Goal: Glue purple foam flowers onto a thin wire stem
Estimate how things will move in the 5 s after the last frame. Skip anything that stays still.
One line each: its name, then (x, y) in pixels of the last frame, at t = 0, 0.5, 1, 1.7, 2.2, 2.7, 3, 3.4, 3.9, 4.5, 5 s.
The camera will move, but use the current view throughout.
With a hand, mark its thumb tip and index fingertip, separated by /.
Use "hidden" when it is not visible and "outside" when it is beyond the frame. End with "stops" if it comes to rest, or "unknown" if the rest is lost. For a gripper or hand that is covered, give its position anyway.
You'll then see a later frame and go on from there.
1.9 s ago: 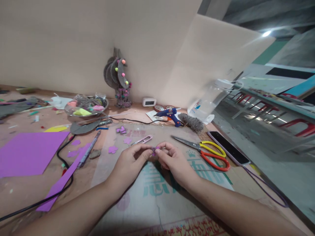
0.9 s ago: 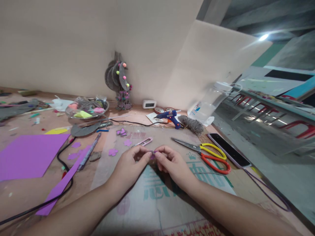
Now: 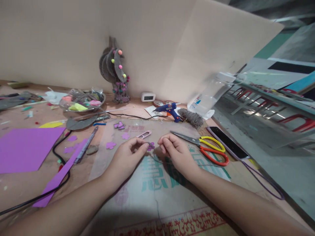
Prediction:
right hand: (162, 138)/(159, 144) (160, 138)/(158, 145) (155, 143)/(155, 149) (163, 135)/(158, 133) (169, 132)/(165, 130) (176, 130)/(172, 130) (177, 126)/(178, 139) (175, 125)/(167, 126) (192, 167)/(185, 165) (205, 199)/(208, 204) (169, 124)/(165, 128)

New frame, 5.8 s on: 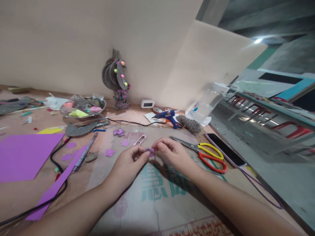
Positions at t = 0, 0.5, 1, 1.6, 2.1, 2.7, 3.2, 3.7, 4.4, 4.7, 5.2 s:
right hand: (156, 142)/(154, 149) (153, 149)/(153, 155) (153, 149)/(153, 155) (152, 150)/(152, 154) (153, 149)/(151, 143) (155, 147)/(150, 144) (153, 150)/(153, 153) (152, 149)/(151, 154) stops

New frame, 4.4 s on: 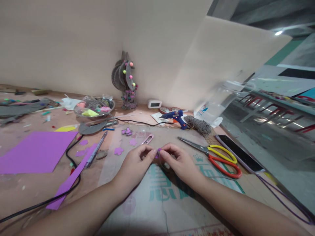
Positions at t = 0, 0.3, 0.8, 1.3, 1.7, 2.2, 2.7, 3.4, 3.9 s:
purple foam flower on thin stem: (158, 154) (158, 155) (159, 152) (159, 148) (159, 149) (158, 149) stops
blue hot glue gun: (175, 116) (175, 116) (175, 116) (175, 116) (176, 113) (194, 142) (188, 160) stops
right hand: (160, 151)/(160, 156) (162, 150)/(160, 155) (161, 150)/(160, 156) (182, 123)/(185, 117) (174, 120)/(175, 122) (184, 147)/(182, 150) (179, 167)/(179, 162) (176, 167)/(181, 164) (176, 165)/(181, 164)

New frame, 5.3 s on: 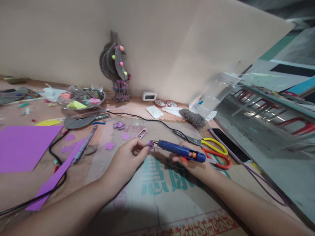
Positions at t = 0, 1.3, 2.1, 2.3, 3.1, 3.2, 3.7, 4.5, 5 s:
blue hot glue gun: (181, 152) (191, 114) (168, 108) stops
left hand: (149, 147)/(147, 151) (150, 146)/(148, 150) (149, 145)/(147, 149) (149, 145)/(148, 148) (150, 148)/(150, 151) (150, 148)/(150, 151) (150, 148)/(150, 151) (148, 147)/(152, 146) (147, 146)/(150, 150)
right hand: (172, 156)/(178, 156) (183, 119)/(179, 120) (165, 133)/(171, 132) (153, 155)/(158, 147) (160, 145)/(157, 145) (161, 143)/(157, 143) (162, 144)/(158, 146) (156, 146)/(154, 148) (161, 147)/(157, 146)

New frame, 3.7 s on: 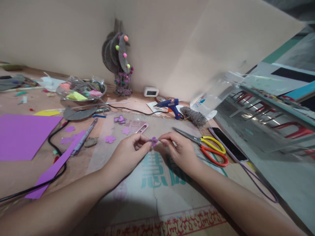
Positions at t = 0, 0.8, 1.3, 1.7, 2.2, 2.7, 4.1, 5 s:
right hand: (163, 139)/(159, 142) (157, 141)/(155, 143) (162, 142)/(159, 141) (162, 140)/(157, 139) (159, 136)/(159, 139) (158, 138)/(158, 140) (154, 144)/(153, 140) (155, 145)/(152, 148)

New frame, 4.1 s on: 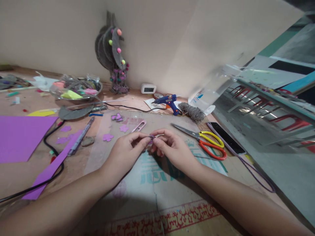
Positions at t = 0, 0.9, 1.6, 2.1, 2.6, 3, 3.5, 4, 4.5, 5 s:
right hand: (152, 140)/(151, 137) (153, 141)/(151, 144) (154, 140)/(150, 144) (154, 141)/(154, 146) (163, 132)/(163, 126) (158, 134)/(156, 136) (155, 138)/(153, 140) (154, 139)/(153, 142) (153, 141)/(154, 145) (154, 141)/(153, 146)

